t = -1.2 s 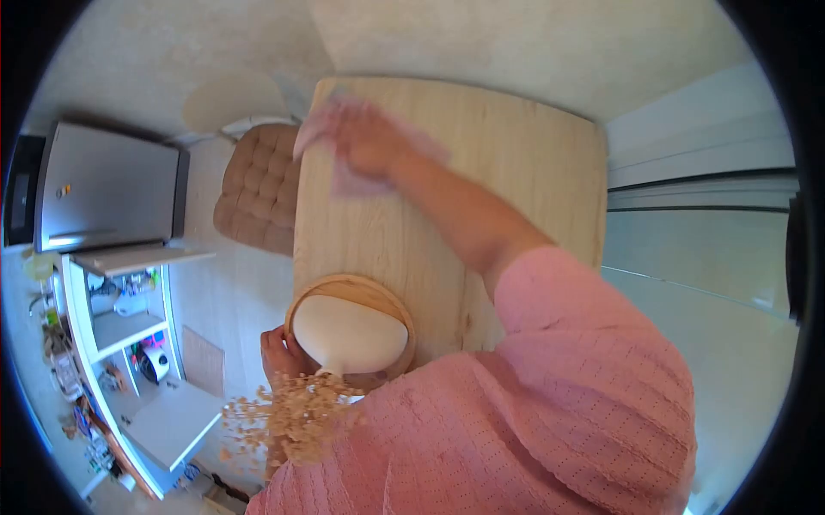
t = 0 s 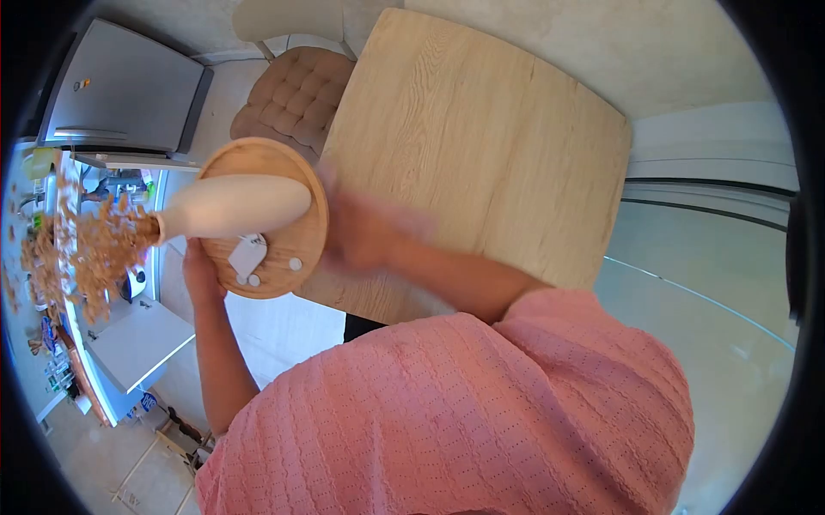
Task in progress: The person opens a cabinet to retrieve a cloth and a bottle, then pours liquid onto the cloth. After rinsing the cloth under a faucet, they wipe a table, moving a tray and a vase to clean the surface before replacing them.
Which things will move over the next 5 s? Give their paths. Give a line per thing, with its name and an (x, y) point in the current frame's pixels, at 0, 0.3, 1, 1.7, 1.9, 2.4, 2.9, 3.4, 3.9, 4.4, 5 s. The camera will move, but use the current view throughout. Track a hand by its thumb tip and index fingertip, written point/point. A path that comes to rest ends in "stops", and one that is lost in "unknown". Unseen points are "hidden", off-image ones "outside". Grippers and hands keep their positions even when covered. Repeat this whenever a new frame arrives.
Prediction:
pink cleaning cloth: (374, 234) (415, 196) (409, 300) (610, 182) (352, 289) (443, 346) (301, 320) (298, 293) stops
round wooden tray: (260, 221) (254, 214) (256, 204) (270, 193) (285, 190) (312, 179) (357, 179) (323, 193) stops
white vase with dried flowers: (239, 206) (231, 194) (231, 180) (252, 162) (266, 152) (339, 122) (424, 131) (398, 146) stops
keys with white tag: (247, 255) (247, 255) (247, 255) (247, 255) (247, 255) (247, 255) (247, 255) (283, 229) (255, 262) (319, 190) (343, 179)
left hand: (191, 231)/(208, 225) (180, 224)/(200, 218) (180, 219)/(201, 208) (185, 185)/(213, 175) (199, 172)/(226, 164) (250, 126)/(275, 130) (316, 100)/(337, 118) (316, 181)/(327, 150) (291, 226)/(310, 212) (323, 170)/(339, 167) (328, 173)/(340, 155)
right hand: (333, 247)/(315, 218) (402, 209)/(378, 193) (386, 324)/(363, 314) (588, 178)/(604, 158) (331, 279)/(332, 250) (411, 367)/(431, 352) (259, 328)/(274, 311) (359, 220)/(376, 214) (328, 241)/(339, 234) (358, 217)/(367, 212) (353, 210)/(362, 208)

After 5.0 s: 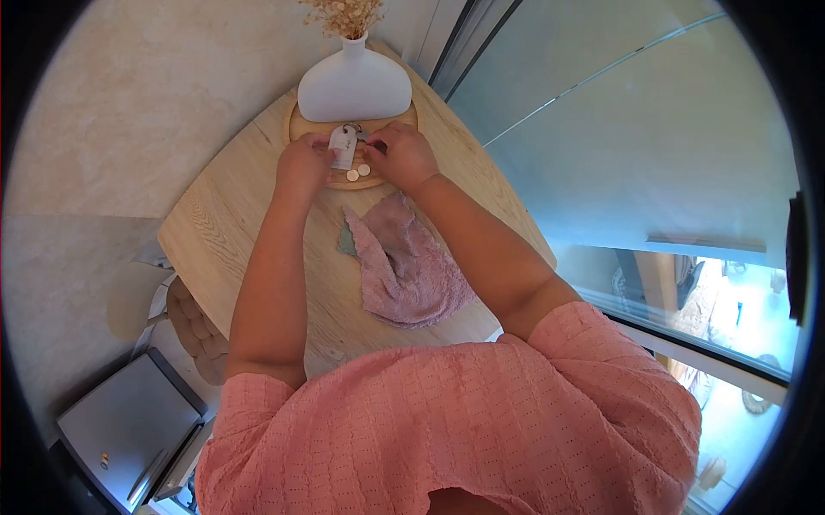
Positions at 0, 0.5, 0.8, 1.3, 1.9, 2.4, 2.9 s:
round wooden tray: (351, 140) (352, 137) (360, 115) (365, 105) stops
white vase with dried flowers: (355, 86) (356, 84) (363, 63) (369, 55) stops
keys with white tag: (346, 144) (358, 113) stops
left hand: (333, 152)/(325, 142) (318, 138)/(309, 111) (322, 121)/(308, 91) (333, 106)/(311, 80) (265, 383)/(259, 373) (293, 392)/(295, 381) (308, 402)/(313, 390)
right hand: (374, 147)/(376, 141) (390, 117)/(417, 90) (401, 104)/(429, 75) (410, 102)/(433, 67) (523, 292)/(541, 276) (526, 276)/(515, 269) (512, 291)/(517, 291)

